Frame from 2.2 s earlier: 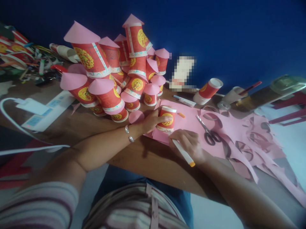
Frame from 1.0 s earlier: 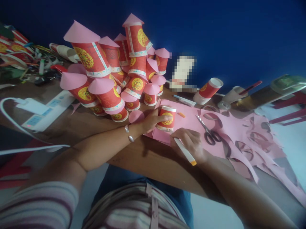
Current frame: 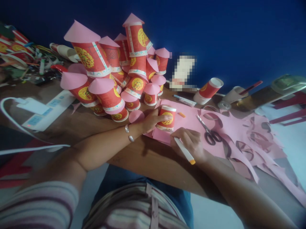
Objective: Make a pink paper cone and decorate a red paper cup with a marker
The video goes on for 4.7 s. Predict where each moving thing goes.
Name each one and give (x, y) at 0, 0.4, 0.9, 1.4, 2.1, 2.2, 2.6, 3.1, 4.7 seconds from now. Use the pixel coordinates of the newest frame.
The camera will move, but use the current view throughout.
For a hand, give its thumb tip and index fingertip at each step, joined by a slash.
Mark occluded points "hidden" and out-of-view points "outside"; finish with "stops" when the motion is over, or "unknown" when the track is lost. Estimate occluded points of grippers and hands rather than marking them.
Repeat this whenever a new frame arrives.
white marker with orange end: (184, 150) (182, 153) (181, 152) (181, 152) (182, 152) (181, 152) (183, 156) (184, 155) (179, 134)
left hand: (172, 117)/(173, 111) (173, 117)/(173, 112) (172, 117)/(173, 111) (174, 121)/(173, 112) (173, 119)/(172, 112) (174, 119)/(173, 112) (174, 119)/(173, 113) (170, 112)/(170, 107) (170, 111)/(170, 107)
right hand: (173, 136)/(172, 140) (172, 138)/(170, 142) (171, 137)/(170, 141) (170, 137)/(169, 139) (171, 138)/(170, 141) (170, 137)/(169, 140) (170, 140)/(169, 143) (172, 139)/(168, 139) (176, 127)/(172, 124)

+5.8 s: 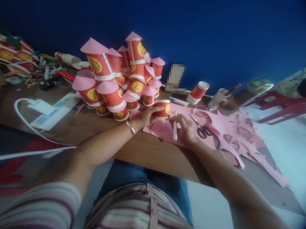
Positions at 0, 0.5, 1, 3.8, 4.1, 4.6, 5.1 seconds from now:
white marker with orange end: (175, 127) (179, 128) (186, 122) (178, 128) (181, 127) (183, 126) (182, 129)
right hand: (171, 121)/(169, 119) (171, 122)/(170, 118) (178, 115)/(178, 111) (171, 121)/(170, 119) (174, 119)/(172, 119) (174, 119)/(174, 118) (174, 121)/(173, 121)

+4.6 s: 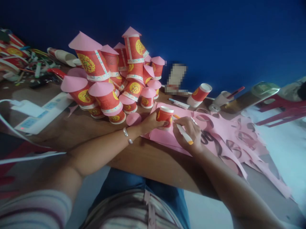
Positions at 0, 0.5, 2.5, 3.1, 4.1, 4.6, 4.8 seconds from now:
white marker with orange end: (184, 134) (183, 136) (174, 139) (176, 138) (178, 140) (175, 138) (178, 137)
left hand: (173, 123)/(169, 117) (172, 122)/(168, 115) (172, 113)/(169, 113) (173, 126)/(167, 112) (173, 126)/(166, 110) unknown
right hand: (175, 124)/(174, 124) (174, 127)/(173, 127) (169, 130)/(166, 129) (170, 130)/(168, 129) (171, 129)/(169, 128) (169, 130)/(165, 128) (171, 129)/(168, 127)

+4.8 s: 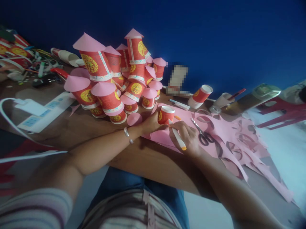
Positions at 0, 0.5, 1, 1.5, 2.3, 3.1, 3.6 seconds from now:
white marker with orange end: (178, 138) (182, 135) (182, 137) (180, 138) (182, 123) (180, 124) (176, 127)
left hand: (173, 129)/(167, 111) (175, 127)/(168, 115) (173, 129)/(169, 114) (173, 128)/(167, 113) (167, 118)/(170, 106) (168, 116)/(167, 112) (169, 119)/(170, 114)
right hand: (171, 129)/(169, 127) (175, 127)/(173, 126) (174, 128)/(171, 125) (173, 129)/(171, 129) (178, 122)/(177, 115) (170, 125)/(174, 116) (170, 127)/(170, 120)

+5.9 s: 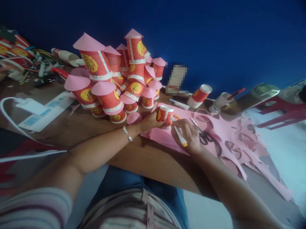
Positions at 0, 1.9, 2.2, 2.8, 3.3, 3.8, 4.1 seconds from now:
white marker with orange end: (179, 135) (173, 137) (172, 139) (175, 138) (177, 136) stops
right hand: (174, 127)/(170, 123) (169, 130)/(165, 128) (168, 131)/(166, 130) (170, 130)/(167, 130) (172, 128)/(170, 129) stops

